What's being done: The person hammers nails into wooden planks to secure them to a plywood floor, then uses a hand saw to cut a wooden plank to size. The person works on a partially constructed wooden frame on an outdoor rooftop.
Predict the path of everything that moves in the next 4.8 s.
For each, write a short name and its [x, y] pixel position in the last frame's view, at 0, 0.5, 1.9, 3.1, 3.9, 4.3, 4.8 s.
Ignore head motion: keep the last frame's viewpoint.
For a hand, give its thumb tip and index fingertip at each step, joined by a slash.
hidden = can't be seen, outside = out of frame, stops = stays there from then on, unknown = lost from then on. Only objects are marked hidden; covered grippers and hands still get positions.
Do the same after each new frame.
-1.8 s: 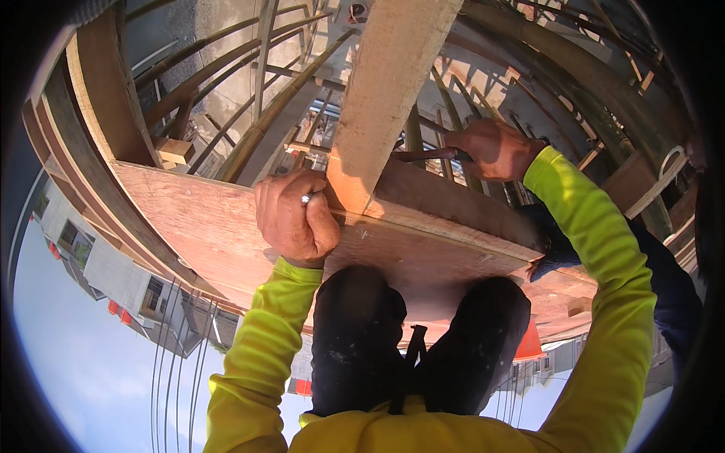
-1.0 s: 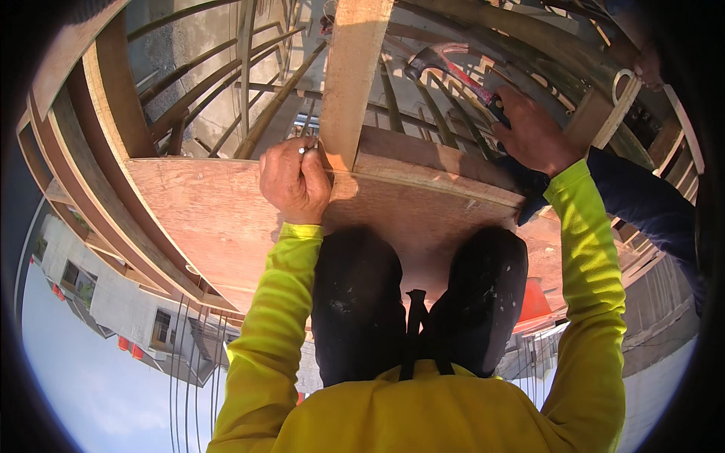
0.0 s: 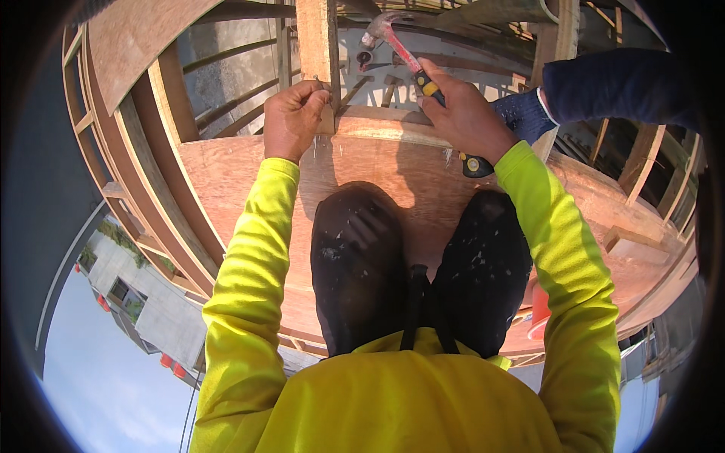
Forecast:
claw hammer with red, black and yellow handle: [421, 77] [433, 140] [428, 118] [497, 86] [498, 91] [476, 102] [474, 88]
left hand: [324, 92]/[326, 92] [348, 93]/[352, 94] [349, 95]/[347, 95] [346, 109]/[348, 108] [328, 112]/[315, 86] [346, 137]/[313, 113] [350, 147]/[317, 114]
right hand: [422, 103]/[423, 68] [431, 184]/[437, 141] [432, 137]/[439, 105] [461, 110]/[473, 81] [457, 118]/[465, 91] [451, 125]/[461, 102] [463, 106]/[477, 73]

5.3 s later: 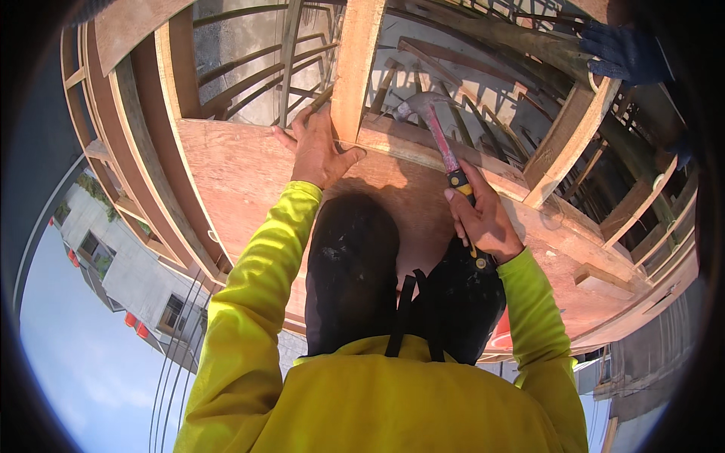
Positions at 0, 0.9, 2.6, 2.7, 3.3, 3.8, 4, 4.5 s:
claw hammer with red, black and yellow handle: [453, 170] [520, 130] [477, 152] [513, 143] [415, 180] [500, 124] [410, 178] [553, 298]
left hand: [365, 150]/[334, 104] [364, 156]/[339, 108] [359, 172]/[335, 117] [357, 169]/[333, 114] [355, 170]/[335, 112] [356, 168]/[331, 107] [359, 184]/[336, 121] [375, 146]/[356, 103]
right hand: [451, 185]/[455, 156] [498, 152]/[511, 126] [470, 167]/[464, 176] [498, 156]/[489, 166] [400, 198]/[405, 199] [477, 135]/[473, 146] [415, 199]/[418, 209] [545, 305]/[540, 312]

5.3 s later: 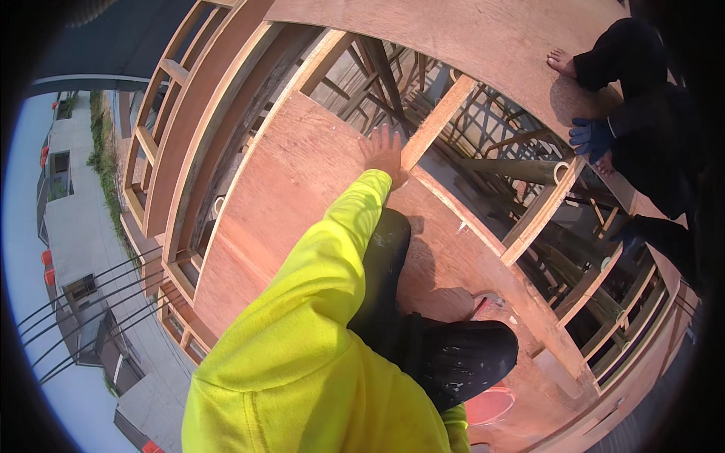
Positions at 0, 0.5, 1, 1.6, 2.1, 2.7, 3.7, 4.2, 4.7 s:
claw hammer with red, black and yellow handle: [476, 308] hidden hidden hidden [468, 324] [470, 317] [446, 324] stops
loose wooden plank: [557, 371] [557, 371] [557, 371] [557, 371] [557, 371] [557, 371] [557, 371] [557, 371] [491, 275]
left hand: [404, 172]/[393, 134] [344, 200]/[324, 189] [435, 174]/[429, 145] [480, 412]/[498, 400] [417, 271]/[424, 261] [359, 170]/[380, 145] [346, 149]/[370, 132] [372, 202]/[387, 184] [434, 234]/[470, 220]
right hand: [460, 356]/[464, 360] [457, 332]/[461, 334] [462, 323]/[467, 325] [458, 340]/[463, 343] [449, 345]/[453, 348] [445, 336]/[451, 338] [461, 428]/[464, 427] [429, 397]/[427, 398] [438, 342]/[448, 341]

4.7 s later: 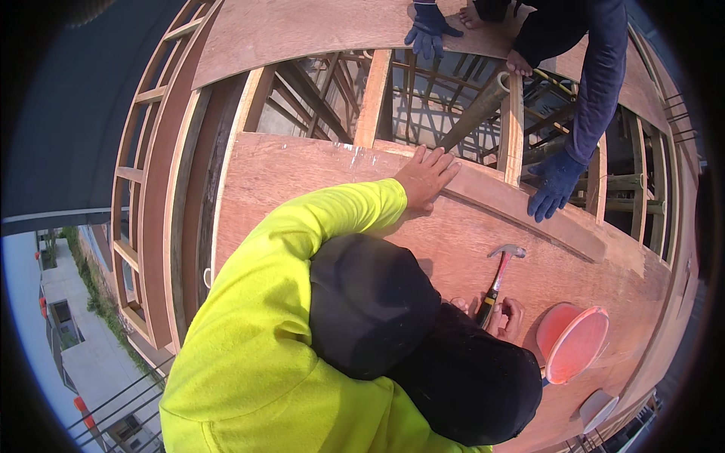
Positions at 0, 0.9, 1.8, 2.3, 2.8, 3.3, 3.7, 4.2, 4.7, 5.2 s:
loose wooden plank: [506, 204] [405, 188] [387, 160] [372, 170] [356, 196] [347, 217] [366, 220] [353, 222] [356, 218] [361, 212]
left hand: [430, 200]/[454, 164] [312, 175]/[320, 133] [292, 146]/[300, 122] [317, 143]/[319, 124] [337, 149]/[354, 140] [330, 148]/[351, 144] [339, 153]/[362, 146] [337, 149]/[358, 143] stops
right hand: [497, 306]/[506, 299] [473, 217]/[468, 171] [446, 172]/[442, 143] [442, 177]/[436, 145] [435, 184]/[432, 152] [435, 185]/[427, 152] [449, 187]/[435, 153] [442, 182]/[432, 149] [440, 185]/[433, 154] [436, 186]/[430, 150]

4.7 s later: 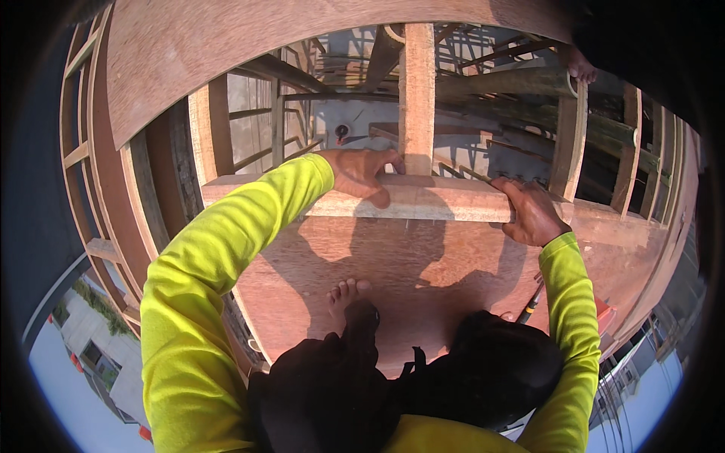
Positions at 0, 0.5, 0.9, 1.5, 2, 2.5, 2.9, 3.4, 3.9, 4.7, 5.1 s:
hand saw with wooden handle: hidden hidden [570, 363] [552, 347] [554, 358] [578, 337] [549, 302] [550, 297] [532, 307] [559, 267] [574, 270]
loose wooden plank: [368, 196] [380, 195] [480, 199] [513, 185] [510, 180] [515, 184] [509, 189] [507, 188] [504, 186] [516, 165] [514, 161]
left hand: [379, 206]/[396, 172] [381, 206]/[400, 170] [437, 216]/[455, 167] [474, 206]/[497, 167] [471, 203]/[488, 160] [480, 202]/[498, 162] [480, 204]/[500, 168] [482, 207]/[500, 165] [483, 204]/[497, 163] [500, 185]/[506, 144] [504, 167]/[488, 135]
right hand: [506, 231]/[496, 185] [501, 229]/[495, 184] [547, 282]/[575, 264] [528, 350]/[543, 343] [516, 371]/[521, 371] [511, 384]/[521, 380] [505, 338]/[517, 331] [501, 330]/[511, 327] [496, 351]/[506, 347] [521, 325]/[532, 318] [531, 311]/[540, 304]

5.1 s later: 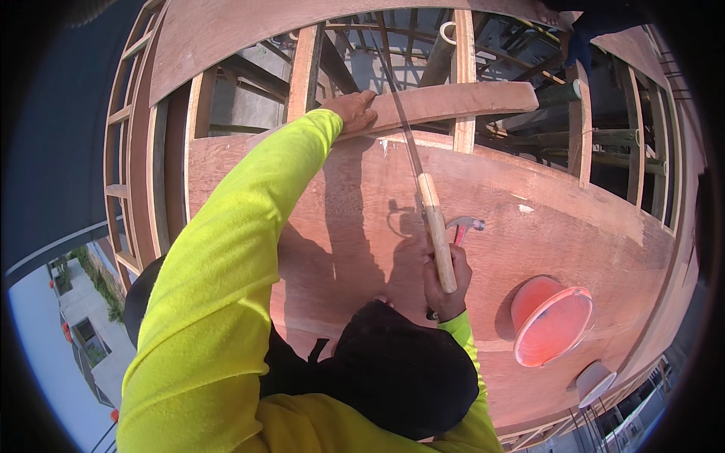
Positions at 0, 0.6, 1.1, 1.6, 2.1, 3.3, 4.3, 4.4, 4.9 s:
hand saw with wooden handle: [412, 153] [412, 147] [413, 149] [414, 150] [418, 169] [409, 145] [417, 170] [406, 138] [402, 101]
loose wooden plank: [397, 109] [392, 115] [389, 116] [390, 117] [387, 117] [383, 119] [384, 121] [384, 121] [388, 116]
left hand: [376, 110]/[371, 92] [385, 94]/[369, 106] [389, 94]/[371, 105] [386, 95]/[371, 109] [388, 95]/[371, 107] [387, 97]/[369, 114] [378, 92]/[367, 110] [379, 93]/[368, 111] [385, 110]/[372, 98]
right hand: [425, 257]/[435, 246] [420, 257]/[431, 250] [423, 260]/[435, 254] [426, 261]/[438, 254] [427, 282]/[441, 274] [420, 256]/[430, 245] [426, 265]/[431, 257] [422, 241]/[428, 235] [420, 217]/[426, 213]

